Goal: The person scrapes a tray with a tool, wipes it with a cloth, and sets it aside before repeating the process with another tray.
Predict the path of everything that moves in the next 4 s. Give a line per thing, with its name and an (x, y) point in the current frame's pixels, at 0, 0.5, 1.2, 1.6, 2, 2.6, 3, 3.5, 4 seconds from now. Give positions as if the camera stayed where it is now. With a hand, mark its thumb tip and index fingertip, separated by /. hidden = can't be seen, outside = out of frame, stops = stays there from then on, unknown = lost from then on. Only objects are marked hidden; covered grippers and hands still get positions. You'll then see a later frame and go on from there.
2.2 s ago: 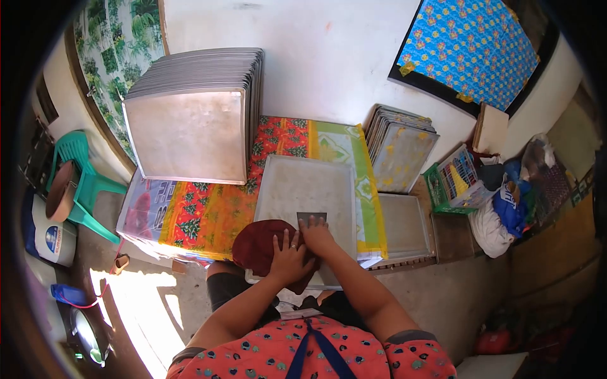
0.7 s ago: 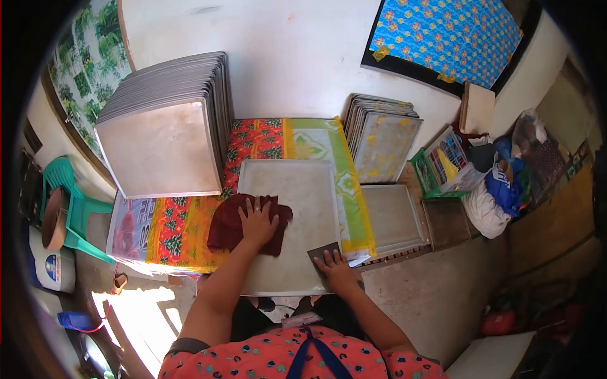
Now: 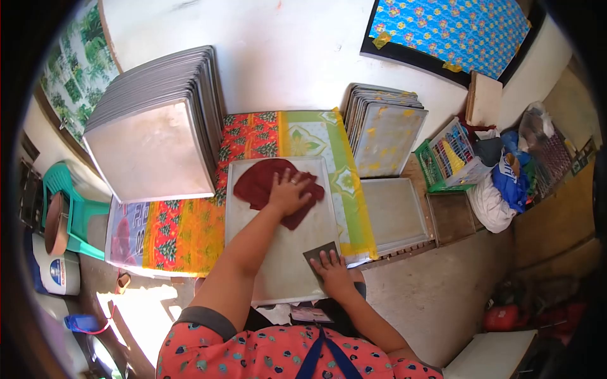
metal baking tray: (283, 227) (283, 227) (281, 226) (270, 241) (260, 249) (255, 248) (256, 241) (256, 240) (262, 240)
maroon cloth: (275, 189) (241, 286) (265, 253) (234, 278) (265, 287) (277, 254) (276, 246) (244, 223) (291, 268)
dark flat scraper: (321, 256) (321, 254) (366, 236) (347, 230) stops
left hand: (309, 197)/(309, 180) (277, 308)/(281, 288) (300, 264)/(302, 243) (266, 273)/(258, 267) (258, 267)/(263, 255) (252, 321)/(253, 294) (254, 305)/(264, 290) stops
right hand: (322, 274)/(311, 260) (321, 269)/(310, 255) (368, 250)/(360, 233) (346, 248)/(338, 225) (268, 312)/(276, 263) (301, 247)/(326, 221) (261, 244)/(271, 211) (231, 225)/(231, 199) (281, 266)/(282, 242)

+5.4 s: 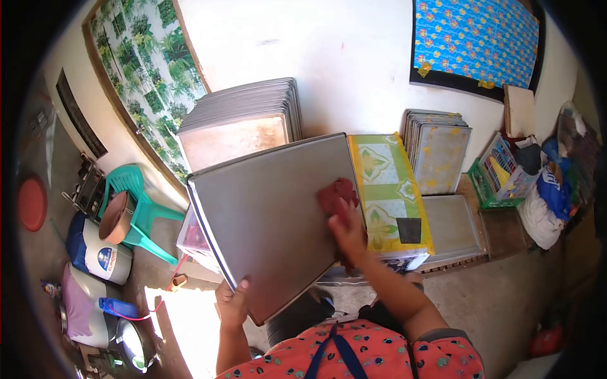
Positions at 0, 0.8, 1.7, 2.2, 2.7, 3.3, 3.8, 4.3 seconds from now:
metal baking tray: (277, 223) (260, 231) (345, 176) (293, 209) (249, 200) (206, 179) (240, 181) (221, 192)
maroon cloth: (340, 207) (351, 219) (223, 215) (341, 122) (330, 218) (345, 218) (378, 223) (359, 224)
left hand: (245, 282)/(245, 274) (215, 300)/(218, 298) (261, 248)/(252, 234) (265, 246)/(259, 232) (215, 249)/(207, 234) (145, 287)/(151, 254) (153, 268)/(162, 245) (151, 293)/(143, 270)
right hand: (335, 219)/(346, 202) (351, 181)/(361, 178) (234, 229)/(205, 210) (338, 109)/(355, 79) (332, 202)/(351, 205) (341, 204)/(344, 200) (385, 197)/(369, 192) (351, 186)/(317, 206)

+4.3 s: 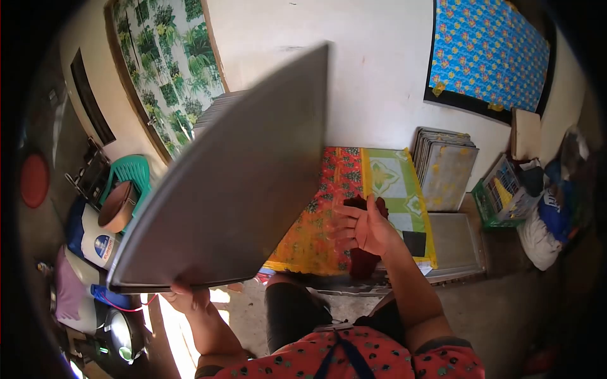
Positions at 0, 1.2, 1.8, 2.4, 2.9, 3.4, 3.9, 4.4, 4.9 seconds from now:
metal baking tray: (242, 189) (251, 178) (240, 168) (256, 164) stops
left hand: (162, 285)/(155, 260) (299, 260)/(296, 251) (282, 296)/(276, 285) (284, 296)/(277, 283) (270, 299)/(270, 299) (333, 294)/(334, 282) (357, 254)/(354, 238) (353, 247)/(348, 233) (355, 247)/(349, 232)
right hand: (370, 195)/(336, 212) (261, 148)/(272, 144) (233, 136)/(238, 128) (285, 221)/(279, 208) (394, 268)/(394, 251) (404, 279)/(409, 263) (434, 297)/(434, 294) (436, 274)/(433, 277) (435, 272)/(434, 276)

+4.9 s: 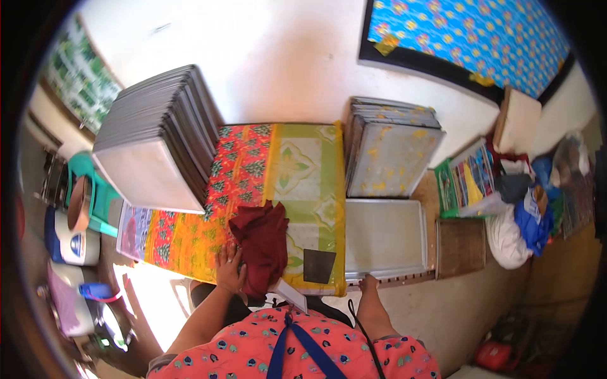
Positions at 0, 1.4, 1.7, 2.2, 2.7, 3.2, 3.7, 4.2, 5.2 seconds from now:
metal baking tray: (381, 237) (383, 236) (382, 235) (388, 232) (440, 248) (437, 255) (397, 245) (398, 231) (446, 222)
right hand: (367, 271)/(367, 274) (389, 258)/(381, 258) (391, 259)/(383, 261) (398, 248)/(390, 245) (451, 266)/(446, 263) (450, 259)/(450, 264) (407, 248)/(413, 252) (410, 255)/(415, 256) (490, 234)/(486, 226)

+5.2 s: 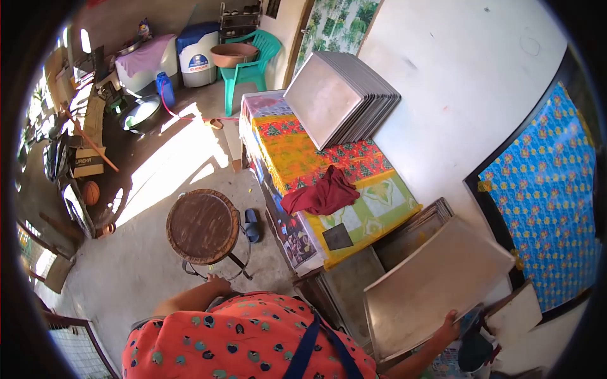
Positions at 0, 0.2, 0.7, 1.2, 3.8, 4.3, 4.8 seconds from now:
metal baking tray: (432, 287) (437, 277) (337, 236) (305, 176) (242, 146) (245, 148) (267, 153)
maroon cloth: (322, 194) (322, 194) (322, 194) hidden (400, 275) (343, 181) (337, 161)
left hand: (235, 294)/(226, 285) (251, 287)/(247, 282) (257, 234)/(281, 238) (238, 170)/(255, 160) (183, 148)/(196, 141) (192, 156)/(203, 148) (215, 160)/(221, 157)
right hand: (454, 310)/(452, 314) (456, 318)/(452, 313) (379, 271)/(373, 261) (327, 212)/(342, 198) (407, 260)/(410, 261) (339, 183)/(348, 171) (340, 167)/(343, 157)

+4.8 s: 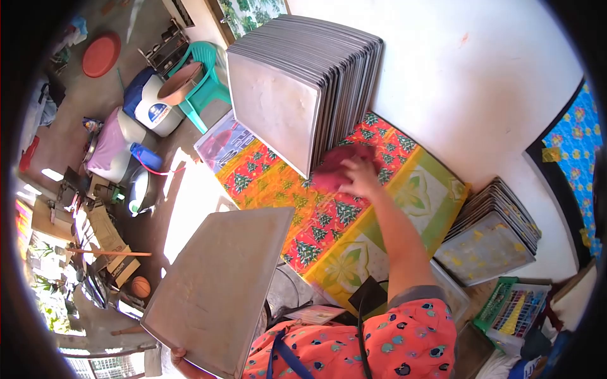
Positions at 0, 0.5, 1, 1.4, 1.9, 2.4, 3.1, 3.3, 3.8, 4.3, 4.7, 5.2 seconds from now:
metal baking tray: (223, 289) (234, 294) (215, 321) (211, 322) (272, 299) (326, 239) (337, 229) stops
maroon cloth: (340, 167) (436, 166) (415, 279) (422, 351) (434, 260) (438, 191) stops
dark flat scraper: (368, 297) (368, 297) (368, 297) (368, 297) (368, 297) (368, 297) (365, 300) (370, 313) (380, 317) (366, 251) stops
left hand: (181, 346)/(185, 323) (189, 354)/(195, 331) (174, 363)/(176, 345) (173, 366)/(172, 352) (218, 356)/(222, 336) (269, 289)/(286, 279) (279, 361)/(281, 351) (264, 367)/(263, 360) (233, 325)/(223, 307) (257, 328)/(230, 299) stops
right hand: (342, 190)/(341, 171) (425, 174)/(437, 163) (413, 302)/(416, 295) (420, 371)/(428, 362) (442, 295)/(455, 278) (437, 242)/(448, 227) (343, 321)/(355, 306) (353, 329)/(356, 318) (372, 331)/(373, 321) (358, 267)/(356, 249) (354, 267)/(357, 249) (353, 267)/(357, 250)

